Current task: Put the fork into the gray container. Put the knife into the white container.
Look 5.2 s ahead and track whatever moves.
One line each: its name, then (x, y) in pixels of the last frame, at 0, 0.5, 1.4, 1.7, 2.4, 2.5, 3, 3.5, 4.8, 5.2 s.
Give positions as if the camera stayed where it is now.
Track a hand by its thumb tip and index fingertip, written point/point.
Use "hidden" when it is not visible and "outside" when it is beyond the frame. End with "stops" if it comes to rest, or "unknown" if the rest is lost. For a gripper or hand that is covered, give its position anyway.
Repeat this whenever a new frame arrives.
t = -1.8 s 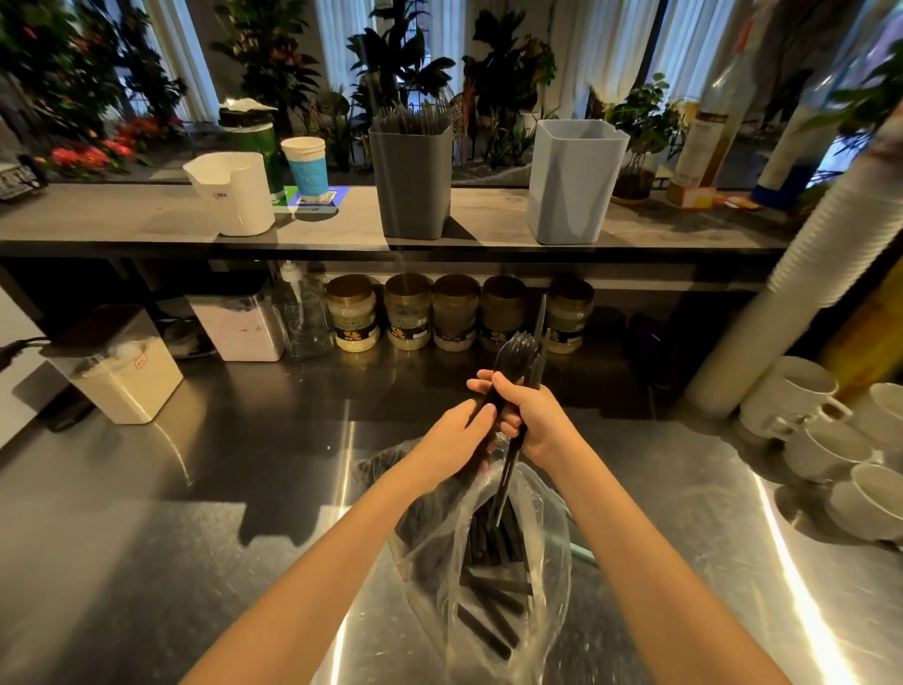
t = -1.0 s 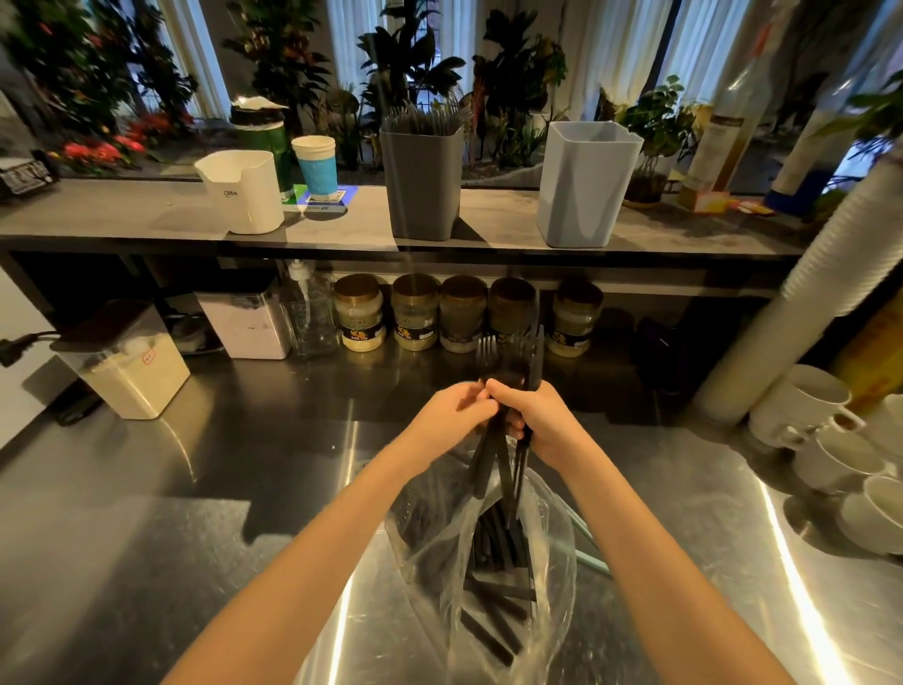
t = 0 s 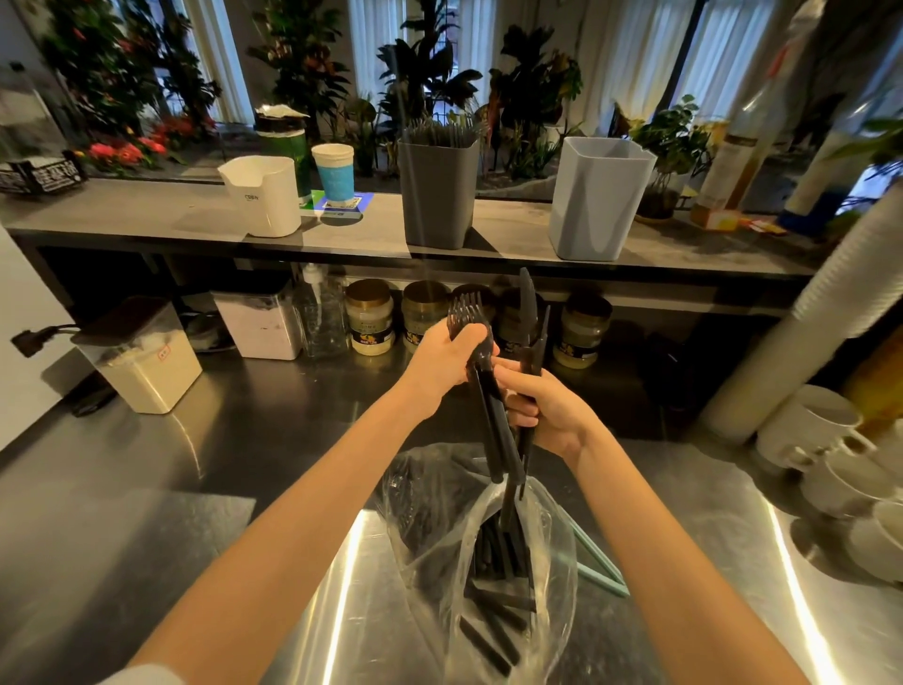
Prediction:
small bunch of black plastic forks: (485, 384) (455, 334) (421, 144) (417, 85) (420, 110) (424, 108) (427, 131) hidden hidden hidden
bunch of black plastic knives: (528, 398) (510, 418) (454, 251) (477, 196) (475, 161) (476, 158) (478, 160) (485, 158) (488, 416) (489, 414)
left hand: (480, 325)/(489, 325) (452, 272)/(456, 275) (426, 125)/(436, 137) (420, 67)/(419, 80) (422, 109)/(417, 121) (427, 119)/(419, 128) (428, 132)/(410, 103) (435, 92)/(436, 83) (497, 346)/(496, 353) (479, 362)/(496, 387)
right hand: (491, 372)/(473, 369) (473, 390)/(447, 403) (426, 198)/(408, 214) (448, 139)/(436, 164) (442, 124)/(446, 133) (446, 123)/(446, 129) (452, 125)/(449, 131) (454, 123)/(462, 126) (485, 347)/(454, 379) (478, 370)/(473, 376)

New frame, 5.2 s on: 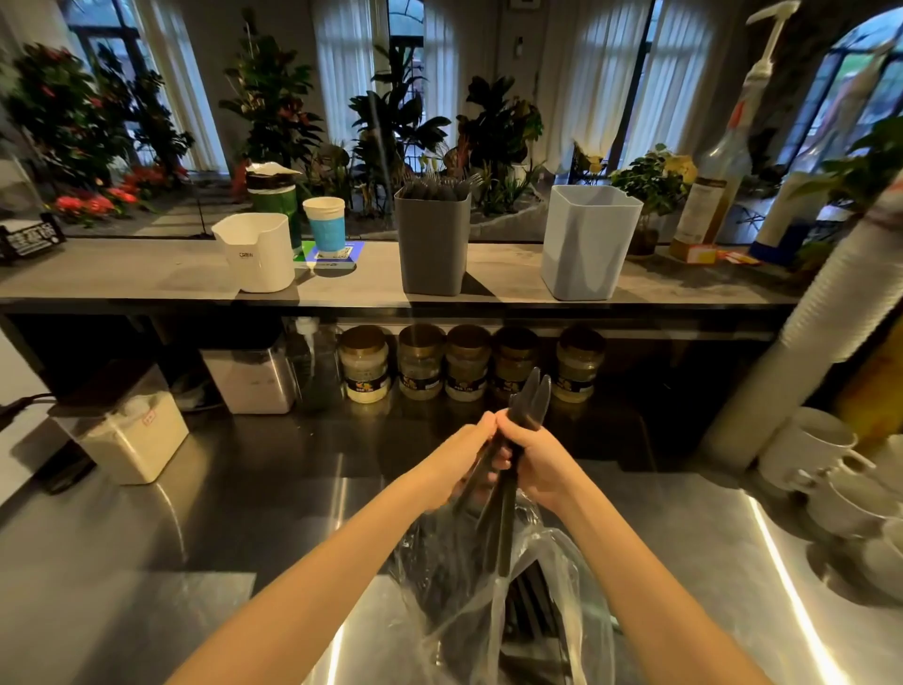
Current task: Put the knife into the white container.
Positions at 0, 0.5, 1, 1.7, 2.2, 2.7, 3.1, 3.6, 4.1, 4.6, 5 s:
bunch of black plastic knives: (508, 466) (518, 467) (533, 456) (541, 460) (538, 460) (534, 442) (565, 367) (589, 264) (615, 146) (612, 110) (609, 109)
left hand: (493, 413)/(512, 437) (515, 481)/(525, 492) (510, 480)/(526, 495) (513, 490)/(522, 510) (525, 489)/(515, 496) (525, 472)/(520, 459) (560, 336)/(559, 338) (596, 247)/(602, 254) (615, 111)/(617, 116) (617, 70)/(616, 78) (611, 68)/(610, 76)
right hand: (494, 421)/(489, 428) (540, 407)/(519, 406) (584, 397)/(541, 390) (598, 399)/(562, 395) (581, 389)/(561, 408) (520, 429)/(515, 434) (547, 363)/(547, 369) (577, 296)/(567, 294) (600, 159)/(593, 162) (600, 127)/(594, 129) (598, 123)/(594, 122)

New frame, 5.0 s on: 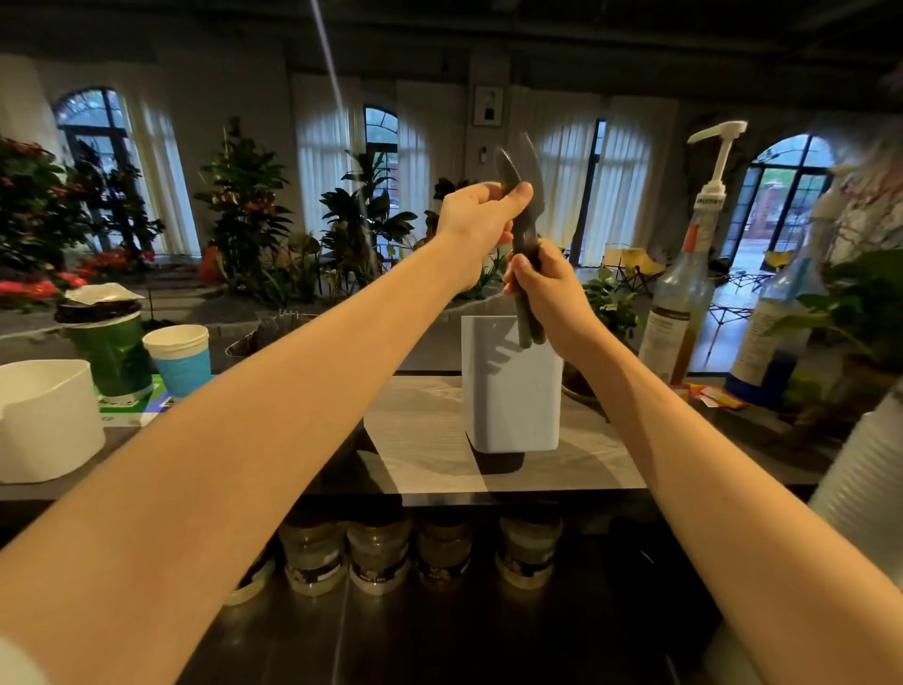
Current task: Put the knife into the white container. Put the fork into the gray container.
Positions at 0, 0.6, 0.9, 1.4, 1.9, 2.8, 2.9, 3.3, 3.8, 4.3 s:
bunch of black plastic knives: (525, 243) (515, 302) (506, 348) (529, 349) stops
left hand: (525, 191)/(524, 201) (526, 274)/(512, 290) (512, 336)/(493, 345) (490, 325)/(496, 327) outside outside outside outside outside outside
right hand: (515, 257)/(507, 257) (496, 329)/(501, 329) (506, 328)/(533, 342) (542, 320)/(538, 324) outside outside outside outside outside outside

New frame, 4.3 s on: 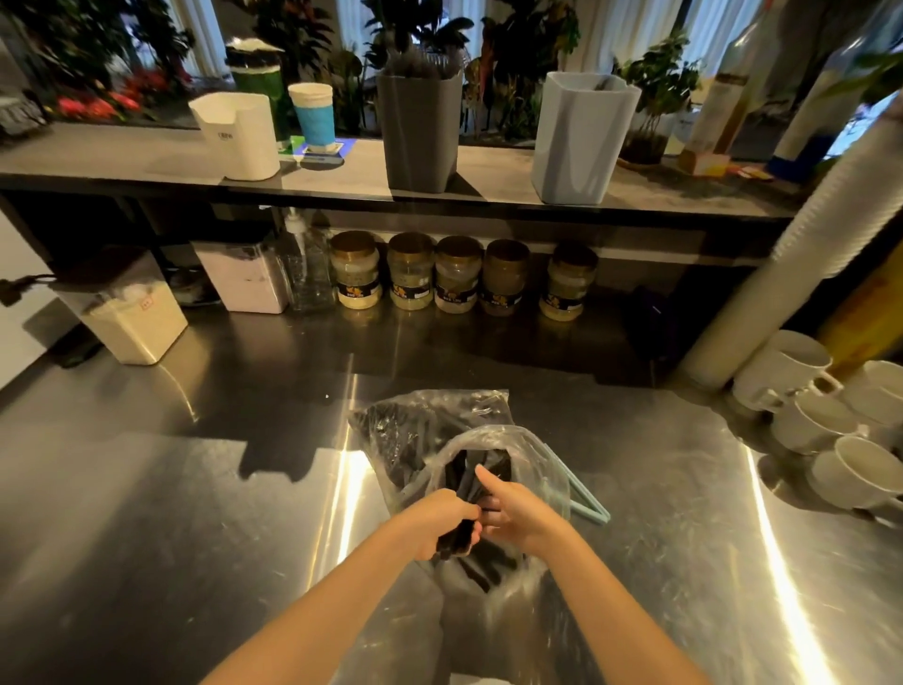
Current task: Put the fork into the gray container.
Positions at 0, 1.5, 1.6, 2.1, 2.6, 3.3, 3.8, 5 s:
large bunch of black plastic forks: (468, 501) (493, 449) (492, 438) (492, 407) (485, 409) (476, 411) (468, 414) (465, 408)
left hand: (479, 515)/(487, 522) (486, 438)/(488, 442) (483, 429)/(489, 433) (419, 357)/(428, 372) (472, 383)/(471, 379) (475, 374)/(459, 385) (441, 364)/(446, 371) (460, 386)/(459, 386)
right hand: (472, 472)/(460, 499) (477, 423)/(465, 426) (476, 419)/(462, 415) (476, 384)/(463, 383) (463, 387)/(459, 393) (459, 390)/(453, 396) (467, 388)/(450, 399) (477, 379)/(460, 392)

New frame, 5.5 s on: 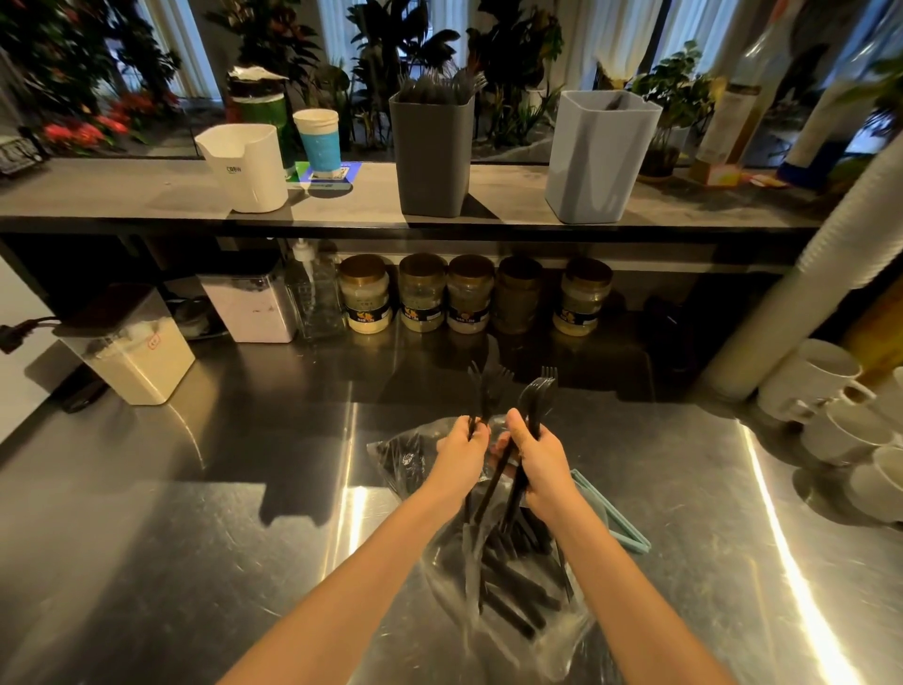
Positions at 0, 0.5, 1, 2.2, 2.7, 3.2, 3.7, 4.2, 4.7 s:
large bunch of black plastic forks: (501, 448) (505, 445) (504, 444) (489, 432) (499, 440) (524, 416) (521, 412) (508, 405) (508, 379)
left hand: (482, 420)/(494, 430) (505, 434)/(504, 428) (504, 424)/(511, 417) (501, 433)/(497, 418) (506, 463)/(501, 418) (442, 416)/(463, 421) (438, 410)/(459, 408) (457, 421)/(476, 427) (467, 413)/(486, 426)
right hand: (505, 414)/(498, 432) (512, 402)/(491, 417) (513, 414)/(499, 419) (497, 397)/(469, 406) (474, 411)/(465, 413) (505, 382)/(516, 385) (512, 383)/(522, 380) (477, 382)/(481, 387) (483, 356)/(492, 375)

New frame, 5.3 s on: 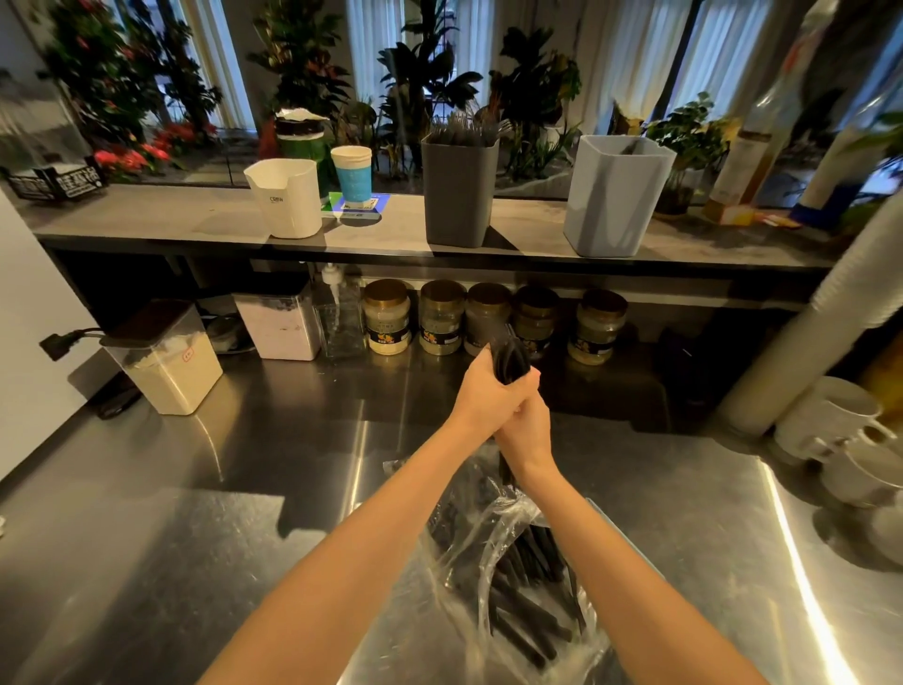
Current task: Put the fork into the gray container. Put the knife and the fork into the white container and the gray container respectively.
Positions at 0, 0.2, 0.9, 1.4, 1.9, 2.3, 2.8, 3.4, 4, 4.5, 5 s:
large bunch of black plastic forks: (508, 400) (504, 393) (476, 248) (453, 118) (434, 79) (439, 76) (464, 76) (464, 103) (465, 115) (471, 132) (478, 128)
left hand: (535, 371)/(525, 354) (520, 351)/(513, 336) (501, 246)/(490, 245) (468, 122)/(459, 136) (442, 60)/(429, 74) (442, 56)/(440, 71) (476, 71)/(468, 78) (468, 121)/(462, 119) (453, 123)/(447, 132) (459, 122)/(464, 130) (458, 147)/(464, 149)
right hand: (484, 386)/(493, 365) (480, 392)/(483, 375) (464, 287)/(456, 291) (450, 160)/(449, 161) (488, 154)/(478, 156) (493, 156)/(479, 133) (453, 112)/(462, 103) (449, 87)/(465, 60) (467, 115)/(474, 126) (476, 113)/(476, 122) (515, 166)/(508, 173)

